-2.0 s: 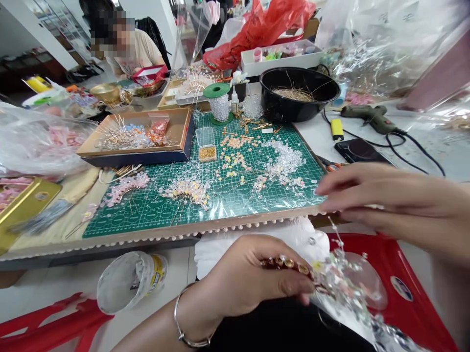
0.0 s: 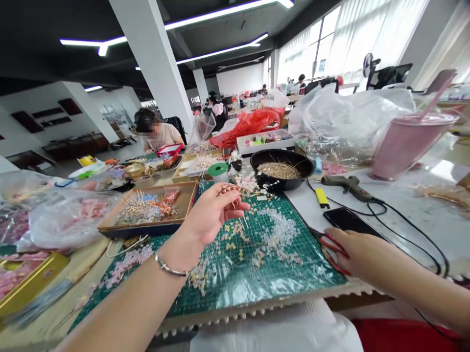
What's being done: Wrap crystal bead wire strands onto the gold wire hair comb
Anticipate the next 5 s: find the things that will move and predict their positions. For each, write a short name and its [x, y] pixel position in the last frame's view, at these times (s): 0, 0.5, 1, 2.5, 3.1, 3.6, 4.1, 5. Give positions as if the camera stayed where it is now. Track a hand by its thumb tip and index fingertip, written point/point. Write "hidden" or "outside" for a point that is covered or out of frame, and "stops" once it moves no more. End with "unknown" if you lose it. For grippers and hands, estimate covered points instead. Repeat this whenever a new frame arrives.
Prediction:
gold wire hair comb with beads: [236, 191] [269, 160] [272, 158] [190, 248] [173, 307] [170, 293] [222, 333] [236, 341]
orange-handled scissors: [330, 246] [337, 178] [297, 175] [350, 242] stops
crystal bead wire strand: hidden hidden hidden hidden [252, 265] [265, 235] outside outside
left hand: [239, 192]/[238, 196] [263, 165]/[265, 167] [267, 158]/[268, 159] [187, 266]/[188, 259] [176, 322]/[174, 320] [168, 308]/[166, 293] [224, 347]/outside outside
right hand: [328, 245]/[329, 236] [318, 178]/[323, 167] [285, 174]/[292, 168] [294, 269]/[290, 272] [252, 271]/[255, 273] [265, 227]/[266, 239] outside outside

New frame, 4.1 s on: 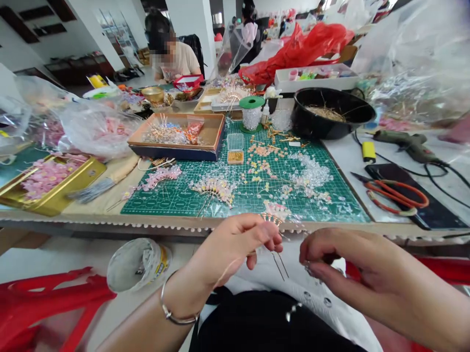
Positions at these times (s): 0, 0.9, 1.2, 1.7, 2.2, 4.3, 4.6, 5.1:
gold wire hair comb with beads: [272, 219] [275, 231] [282, 237] [281, 238] [285, 223] [318, 287] [314, 286] [315, 294]
crystal bead wire strand: [310, 279] [336, 294] [312, 288] [346, 310] hidden [365, 256] [352, 269] [325, 263]
left hand: [278, 225]/[275, 250] [295, 268]/[294, 273] [300, 273]/[300, 277] [300, 278]/[301, 282] [306, 253]/[302, 252] [309, 296]/[313, 281] [310, 285]/[292, 263] [316, 294]/[298, 281]
right hand: [313, 267]/[315, 278] [317, 280]/[318, 289] [312, 282]/[307, 284] [335, 288]/[352, 312] unknown

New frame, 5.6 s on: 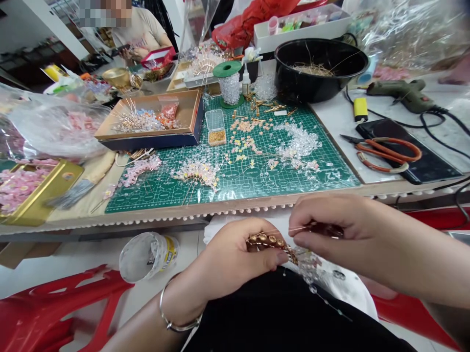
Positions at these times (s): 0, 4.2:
gold wire hair comb with beads: [289, 252] [307, 273]
crystal bead wire strand: [312, 229] [327, 259]
left hand: [292, 258]/[282, 254] [290, 278]/[301, 275]
right hand: [294, 238]/[305, 251] [308, 260]/[324, 271]

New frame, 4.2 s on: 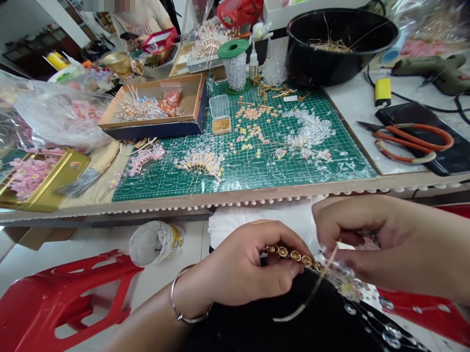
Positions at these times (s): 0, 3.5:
gold wire hair comb with beads: [317, 266] [301, 265]
left hand: [298, 271]/[311, 269] [315, 277]/[291, 267]
right hand: [317, 253]/[335, 265] [337, 249]/[368, 282]

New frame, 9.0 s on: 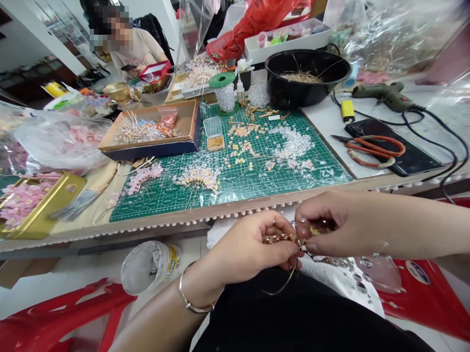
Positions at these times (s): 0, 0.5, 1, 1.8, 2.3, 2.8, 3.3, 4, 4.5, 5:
gold wire hair comb with beads: [300, 244] [305, 255] [273, 200] [264, 196] [263, 197] [268, 195] [264, 195] [262, 194] [264, 197] [266, 193]
crystal bead wire strand: [308, 242] [333, 225] [295, 196] [277, 203] [278, 209] [273, 207] [267, 206] [268, 204] [271, 203] [269, 206]
left hand: [309, 253]/[294, 241] [302, 264]/[303, 255] [266, 206]/[270, 201] [255, 203]/[261, 199] [252, 205]/[261, 201] [258, 206]/[266, 198] [255, 203]/[264, 197] [252, 202]/[260, 200] [254, 207]/[263, 202] [256, 207]/[264, 198]
right hand: [309, 242]/[319, 247] [322, 225]/[301, 209] unknown

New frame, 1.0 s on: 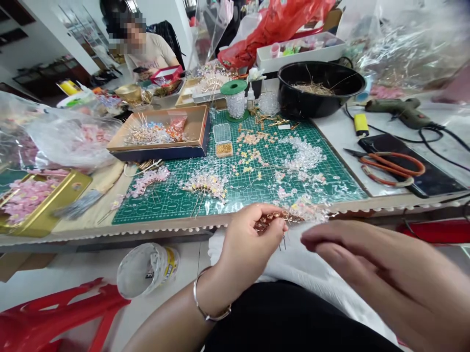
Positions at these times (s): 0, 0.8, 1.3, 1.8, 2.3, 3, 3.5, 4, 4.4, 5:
gold wire hair comb with beads: [288, 217] [279, 212] [281, 216] [286, 214] [281, 212] [280, 213] [281, 215] [283, 211] stops
crystal bead wire strand: [312, 215] [296, 223] [296, 229] [291, 228] [283, 225] [284, 222] [287, 221] stops
left hand: [280, 223]/[284, 217] [269, 219]/[276, 216] [268, 222]/[278, 220] [273, 224]/[284, 216] [270, 220]/[280, 215] [268, 220]/[278, 219] [269, 224]/[280, 220] [270, 224]/[282, 217] [275, 223]/[284, 217] [274, 220]/[282, 218]

